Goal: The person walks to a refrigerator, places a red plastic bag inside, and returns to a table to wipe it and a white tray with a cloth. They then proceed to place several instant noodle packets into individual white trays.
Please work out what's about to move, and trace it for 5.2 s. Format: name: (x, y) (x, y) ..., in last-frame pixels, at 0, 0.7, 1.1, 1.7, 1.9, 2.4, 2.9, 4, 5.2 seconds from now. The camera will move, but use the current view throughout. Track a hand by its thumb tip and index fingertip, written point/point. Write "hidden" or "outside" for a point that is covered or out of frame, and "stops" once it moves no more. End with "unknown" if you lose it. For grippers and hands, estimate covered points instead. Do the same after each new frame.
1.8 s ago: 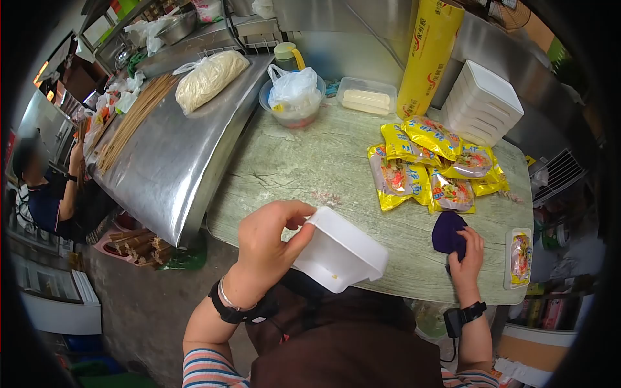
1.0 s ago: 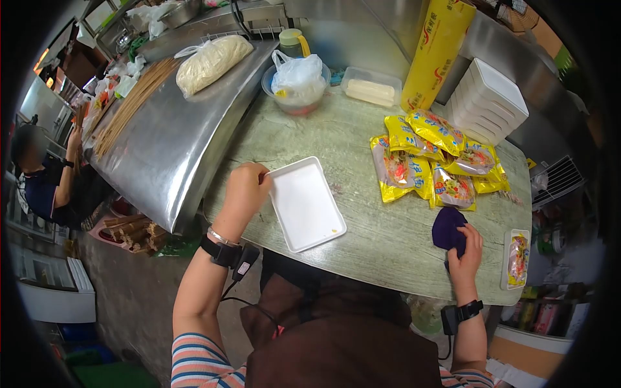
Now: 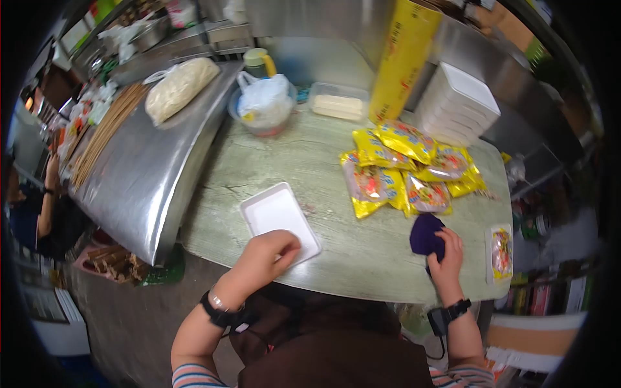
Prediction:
white foam tray: (278, 219) (278, 219) (280, 223) (268, 208) (256, 196) (318, 237) (318, 237) (321, 224) (323, 234)
purple cloth: (427, 236) (448, 253) (448, 253) (452, 228) (465, 220) (466, 223) stops
yellow instant noodle packet: (407, 141) (407, 141) (407, 141) (407, 141) (407, 141) (401, 137) (411, 247) (431, 234) (431, 234)
left hand: (298, 257)/(297, 253) (369, 331)/(377, 321) (293, 280)/(295, 267) (288, 251)/(287, 243) (284, 230)/(285, 213) (278, 242)/(268, 215) (272, 245)/(269, 223) (340, 249)/(348, 240) (346, 241)/(355, 234)
right hand: (436, 254)/(439, 234) (414, 324)/(407, 327) (437, 300)/(445, 287) (452, 245)/(459, 232) (462, 232)/(472, 218) (429, 155)/(425, 136) (444, 222)/(442, 219) (367, 271)/(369, 250) (373, 269)/(371, 250)

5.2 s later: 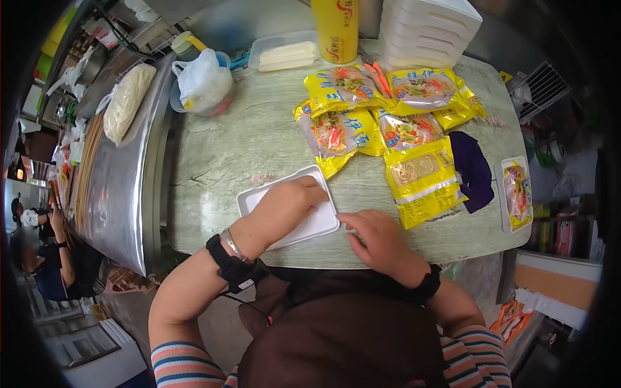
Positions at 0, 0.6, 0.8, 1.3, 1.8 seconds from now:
left hand: (315, 209)/(322, 199) (314, 207)/(316, 201) (290, 206)/(292, 202) (209, 293)/(205, 290) (237, 274)/(228, 251)

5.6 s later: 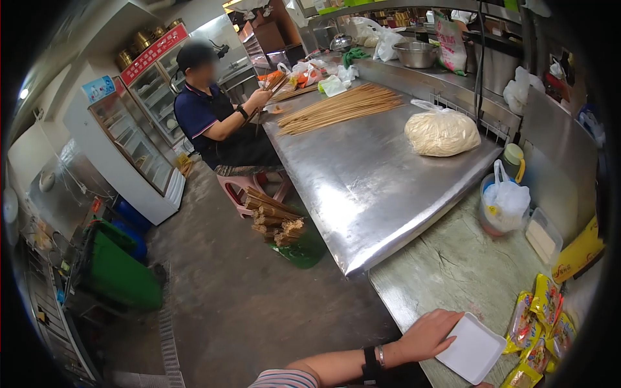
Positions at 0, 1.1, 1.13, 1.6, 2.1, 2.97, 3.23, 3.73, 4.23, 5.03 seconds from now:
yellow instant noodle packet: (522, 377) hidden hidden (451, 375) outside outside outside outside outside hidden

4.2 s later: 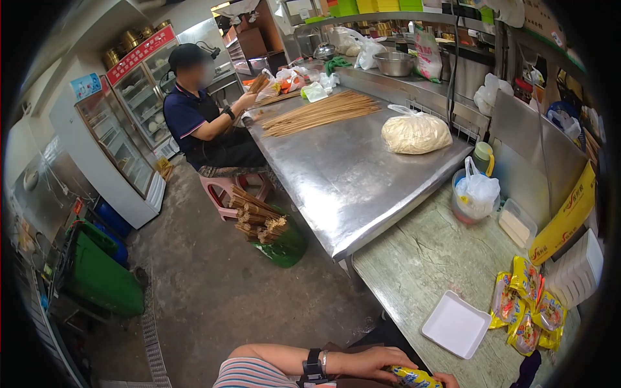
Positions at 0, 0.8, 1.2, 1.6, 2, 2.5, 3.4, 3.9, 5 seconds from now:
white foam tray: (456, 324) (456, 324) (456, 324) (456, 324) (460, 327) (458, 331) (427, 262) (427, 258) (422, 258)
yellow instant noodle packet: (415, 377) hidden hidden (445, 356) (460, 326) (456, 331) (428, 262) (430, 258) (422, 256)
white foam tray: (593, 254) (593, 254) (593, 254) (593, 254) (593, 254) (593, 254) (593, 254) hidden (446, 342)

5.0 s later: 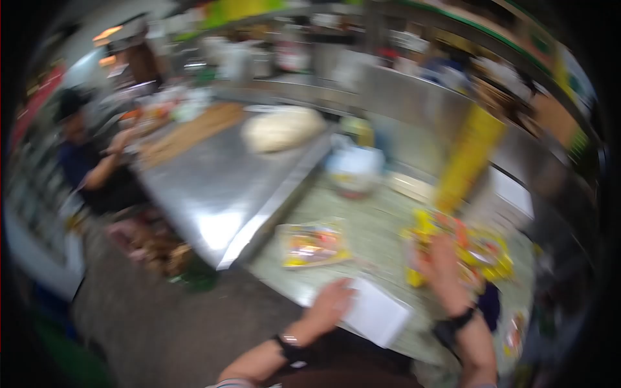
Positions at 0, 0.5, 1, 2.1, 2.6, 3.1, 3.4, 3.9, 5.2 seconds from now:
white foam tray: (376, 312) (371, 307) (380, 292) stops
yellow instant noodle packet: (437, 231) (459, 225) (380, 324) (371, 352) (371, 333) (372, 333) (366, 324) (359, 310) (359, 288)
left hand: (349, 303)/(353, 291) (357, 305)/(355, 286) (366, 316)/(370, 312) (348, 332)/(348, 332) (364, 335)/(370, 305) (367, 323)/(374, 313) (356, 290)/(361, 292) (350, 267)/(355, 265) (356, 248)/(356, 261)
right hand: (418, 262)/(424, 243) (471, 234)/(475, 225) (411, 324)/(408, 323) (407, 339)/(405, 338) (349, 370)/(349, 359) (399, 303)/(396, 306) (405, 301)/(399, 302) (404, 313)/(399, 314) (409, 304)/(399, 304)

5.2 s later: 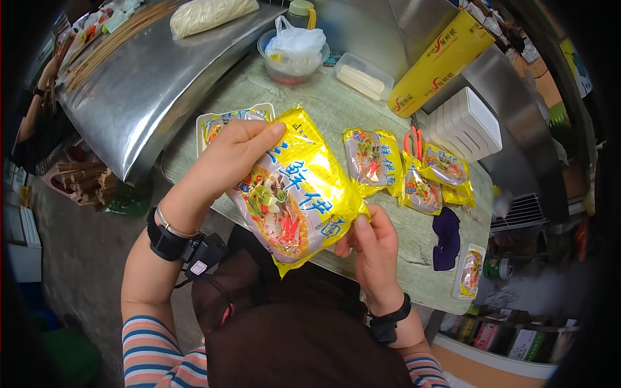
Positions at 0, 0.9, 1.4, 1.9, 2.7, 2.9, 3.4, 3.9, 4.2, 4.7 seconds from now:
white foam tray: (356, 203) (356, 203) (356, 203) (356, 203) (356, 203) (356, 203) (356, 203) (330, 220) (334, 219) (338, 206)
yellow instant noodle packet: (293, 192) (284, 202) (286, 201) (298, 209) (304, 288) (301, 293) (311, 281) (320, 220) (323, 220) (337, 210)
left hand: (283, 130)/(284, 151) (282, 140)/(283, 159) (272, 143)/(273, 159) (233, 183)/(253, 177) (280, 264)/(274, 276) (278, 273)/(273, 278) (288, 291)/(296, 264) (308, 208)/(314, 185) (308, 208)/(320, 189) (331, 229)/(346, 196)
right hand: (359, 217)/(345, 216) (345, 234)/(344, 231) (343, 232)/(343, 228) (357, 225)/(359, 218) (341, 281)/(337, 266) (324, 302)/(324, 283) (330, 293)/(335, 267) (338, 222)/(348, 210) (337, 222)/(347, 210) (384, 193)/(387, 176)

